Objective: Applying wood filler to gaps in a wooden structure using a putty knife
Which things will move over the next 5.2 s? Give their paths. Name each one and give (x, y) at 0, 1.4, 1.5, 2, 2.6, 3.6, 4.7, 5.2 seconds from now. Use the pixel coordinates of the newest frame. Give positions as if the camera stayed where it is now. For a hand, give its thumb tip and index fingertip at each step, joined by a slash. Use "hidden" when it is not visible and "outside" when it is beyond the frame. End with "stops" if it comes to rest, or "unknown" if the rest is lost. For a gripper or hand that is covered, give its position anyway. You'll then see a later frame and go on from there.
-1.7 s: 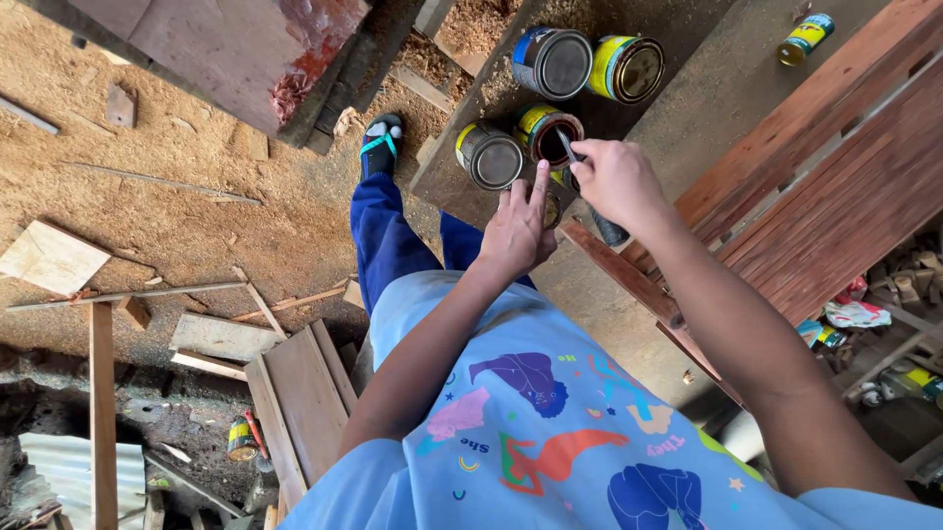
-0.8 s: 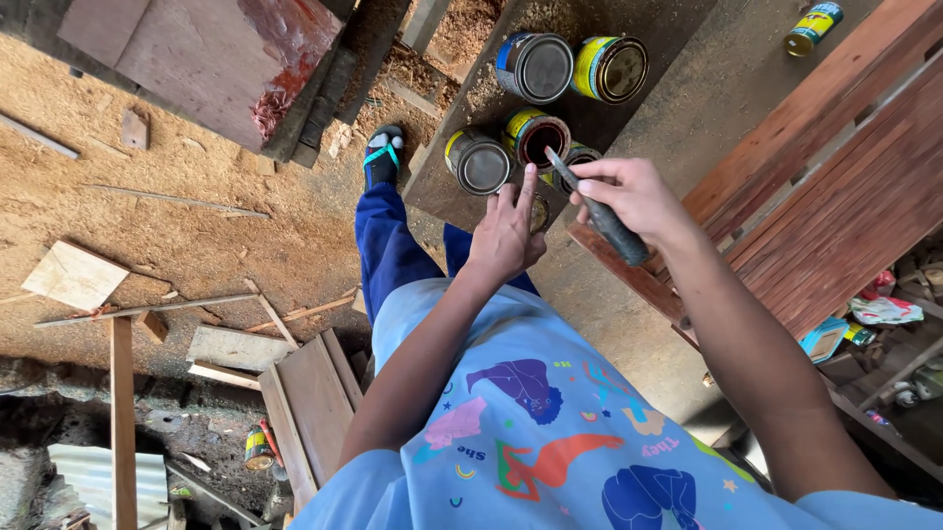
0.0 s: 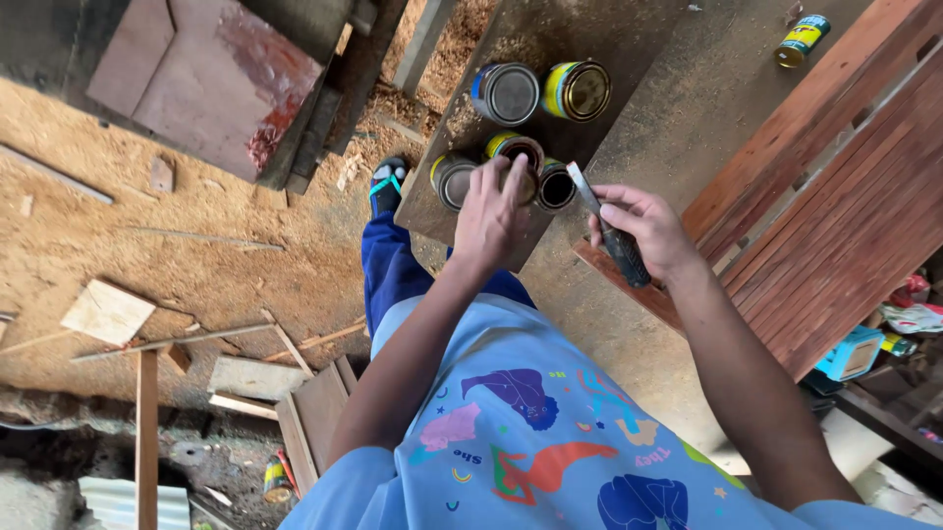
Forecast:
black-handled putty knife: (610, 230) (348, 195) (337, 191) (326, 198) (307, 177) (307, 192) (315, 184) (292, 171)
square wooden board with red filler: (206, 81) (198, 89) (199, 88) (188, 86) (199, 87) (177, 82) stops
left hand: (520, 215)/(521, 157) (206, 153)/(98, 151) (208, 149)/(107, 149) (198, 148)/(103, 151) (209, 153)/(115, 151) (190, 149)/(105, 155) (198, 153)/(105, 155) (198, 153)/(109, 157)
right hand: (602, 211)/(588, 191) (332, 189)/(308, 158) (324, 186)/(298, 155) (305, 191)/(285, 170) (284, 172)/(271, 156) (274, 186)/(263, 173) (283, 181)/(275, 165) (251, 148)/(243, 136)

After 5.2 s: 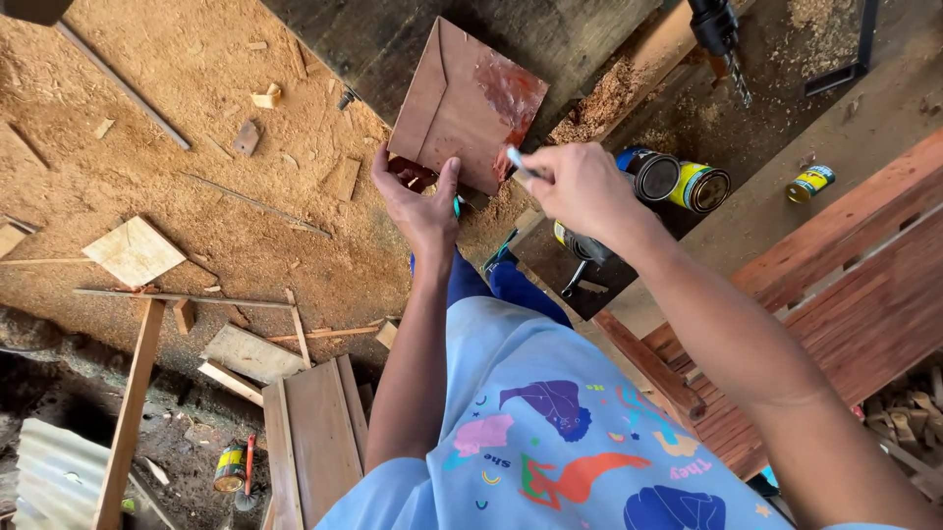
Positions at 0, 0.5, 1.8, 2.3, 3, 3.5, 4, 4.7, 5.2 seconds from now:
black-handled putty knife: (557, 205) (558, 216) (597, 232) (734, 348) outside outside outside (851, 492) (847, 466)
square wooden board with red filler: (467, 106) (467, 103) (483, 110) (694, 191) (751, 428) (746, 484) (750, 447) (741, 405) (758, 402)
left hand: (449, 160)/(374, 142) (450, 158)/(373, 142) (463, 147)/(415, 128) (662, 205)/(631, 185) (726, 419)/(714, 415) (732, 474)/(722, 470) (740, 434)/(730, 432) (730, 391)/(725, 392) (748, 388)/(742, 388)
right hand: (536, 178)/(521, 165) (538, 200)/(524, 181) (573, 212)/(555, 186) (736, 317)/(733, 284) outside/(799, 524) outside (824, 525)/(828, 517) (842, 481)/(846, 469) (843, 461)/(847, 452)

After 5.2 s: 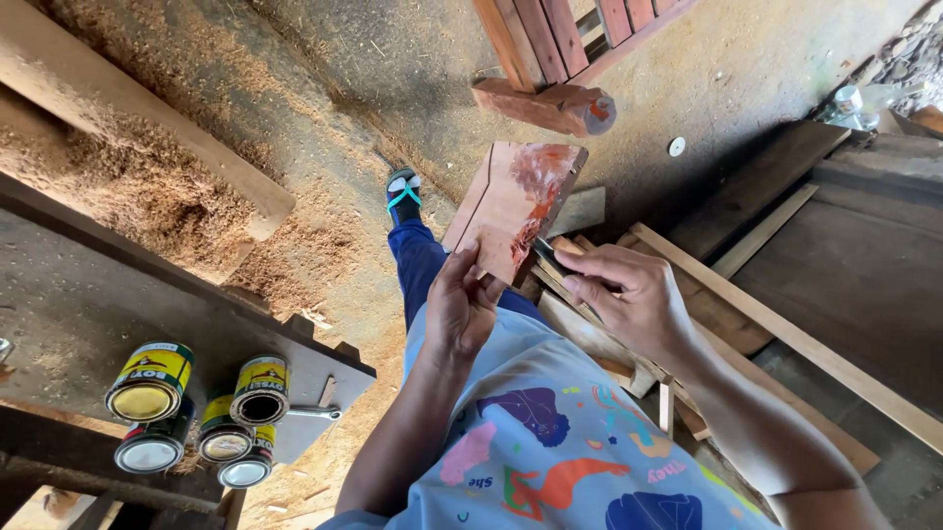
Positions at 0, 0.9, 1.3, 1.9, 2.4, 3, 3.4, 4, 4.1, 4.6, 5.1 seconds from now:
black-handled putty knife: (578, 277) (545, 261) (555, 227) (614, 201) (627, 137) (639, 39) (480, 79) (488, 71) (490, 70) (497, 63) (457, 43)
square wooden board with red filler: (514, 208) (357, 153) (391, 176) (421, 160) (446, 103) (412, 29) (404, 10) (428, 26) (436, 33) (416, 23) (402, 9)
left hand: (474, 249)/(471, 259) (324, 188)/(308, 182) (357, 189)/(364, 173) (408, 155)/(391, 154) (446, 113)/(422, 109) (411, 44)/(401, 42) (402, 26)/(389, 31) (438, 44)/(428, 42) (440, 51)/(428, 48) (409, 39)/(401, 32) (393, 23)/(388, 20)
right hand: (566, 279)/(557, 259) (547, 272)/(543, 254) (550, 233)/(545, 224) (611, 218)/(612, 206) (624, 127)/(626, 118) (638, 40)/(643, 26) (473, 82)/(466, 81) (514, 165)/(501, 165) (522, 140)/(509, 140) (489, 66)/(484, 58) (450, 46)/(444, 35)

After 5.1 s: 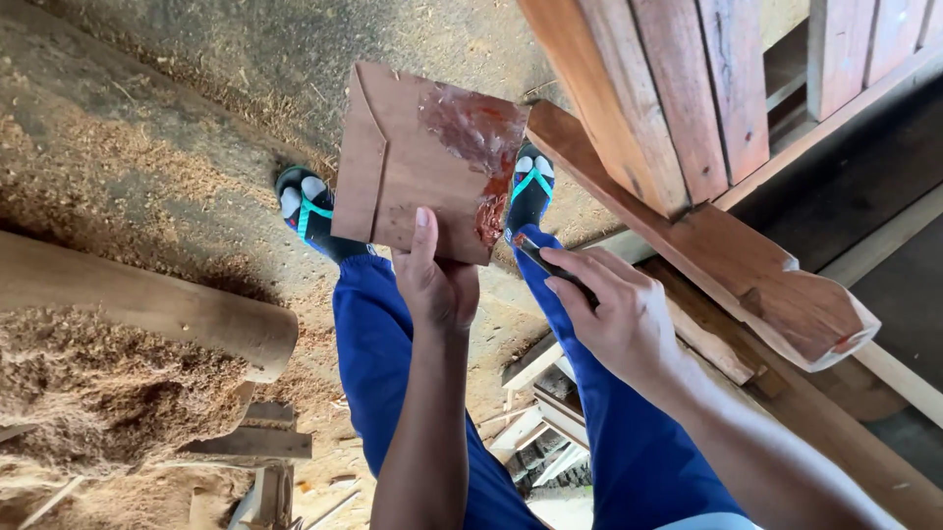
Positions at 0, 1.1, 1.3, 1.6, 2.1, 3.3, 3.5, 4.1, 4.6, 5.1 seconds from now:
black-handled putty knife: (563, 274) (542, 263) (546, 260) (550, 258) (552, 267) (539, 257) (553, 283) (765, 276) (747, 275) (737, 262)
square wooden board with red filler: (430, 165) (434, 168) (432, 167) (436, 165) (442, 161) (452, 146) (415, 147) (347, 152) (361, 143) (366, 148)
left hand: (417, 205)/(405, 189) (429, 197)/(417, 184) (429, 196)/(414, 181) (430, 194)/(418, 180) (433, 193)/(423, 175) (476, 213)/(441, 195) (430, 202)/(401, 190) (367, 191)/(340, 184) (378, 185)/(352, 180) (384, 186)/(358, 176)
right hand: (547, 275)/(535, 256) (517, 252)/(510, 249) (525, 251)/(520, 249) (528, 257)/(524, 244) (540, 267)/(530, 255) (530, 255)/(517, 254) (552, 276)/(533, 263) (718, 258)/(694, 228) (695, 259)/(676, 231) (687, 253)/(673, 235)

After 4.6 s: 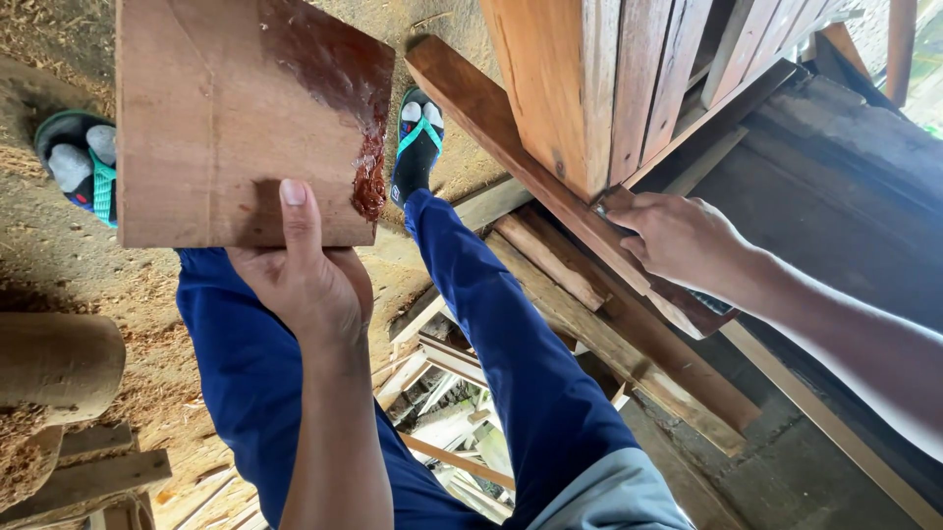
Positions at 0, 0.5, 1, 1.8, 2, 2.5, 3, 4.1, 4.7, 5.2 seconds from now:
black-handled putty knife: (666, 262) (663, 252) (702, 192) (686, 146) (678, 155) (672, 160) (685, 265) (530, 285) (503, 287) (498, 289)
square wooden board with red filler: (250, 125) (260, 134) (299, 135) (322, 146) (338, 148) (356, 142) (358, 132) (353, 140) (379, 147) (375, 149)
left hand: (289, 193)/(239, 181) (298, 194)/(249, 176) (334, 196)/(287, 177) (350, 192)/(304, 184) (360, 193)/(317, 183) (377, 195)/(339, 184) (373, 207)/(333, 175) (357, 199)/(321, 178) (367, 191)/(347, 171) (365, 191)/(338, 167)
right hand: (622, 246)/(602, 216) (620, 243)/(602, 221) (670, 202)/(615, 208) (641, 186)/(639, 199) (634, 186)/(624, 200) (631, 188)/(608, 208) (651, 249)/(611, 230) (498, 284)/(493, 262) (469, 279)/(468, 264) (470, 277)/(463, 275)

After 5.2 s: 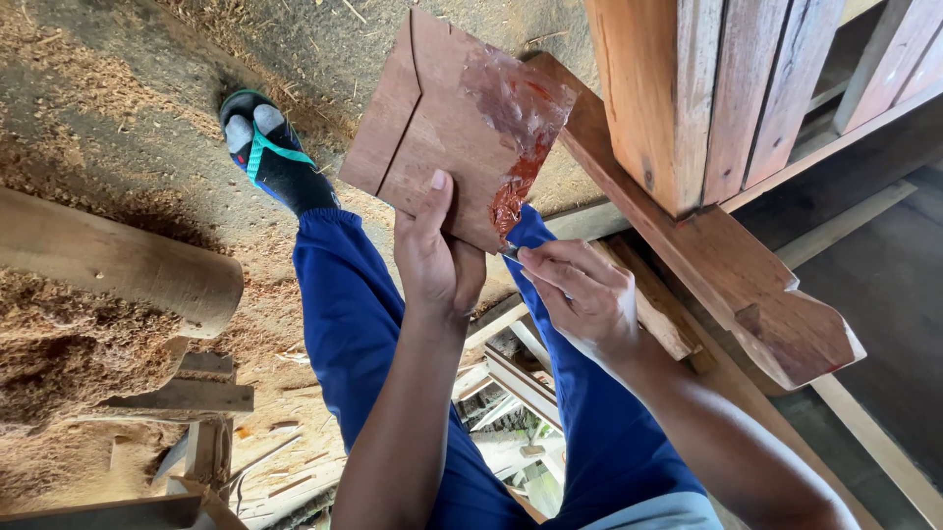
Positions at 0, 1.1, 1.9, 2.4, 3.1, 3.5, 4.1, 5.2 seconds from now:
black-handled putty knife: (548, 280) (543, 263) (773, 295) (759, 282) (807, 209) (797, 179) (838, 176) (574, 293)
square wooden board with red filler: (458, 132) (466, 114) (396, 103) (396, 103) (402, 109) (413, 113) (421, 117) (437, 126)
left hand: (442, 167)/(425, 146) (498, 208)/(456, 174) (413, 161)/(384, 153) (419, 161)/(379, 149) (423, 163)/(387, 148) (433, 169)/(395, 150) (437, 179)/(398, 160) (420, 170)/(409, 157)
right hand: (524, 263)/(517, 259) (540, 256)/(524, 251) (734, 271)/(713, 228) (714, 257)/(701, 230) (772, 221)/(702, 220) (777, 200)/(711, 216) (806, 190)/(726, 208) (554, 265)/(542, 230)

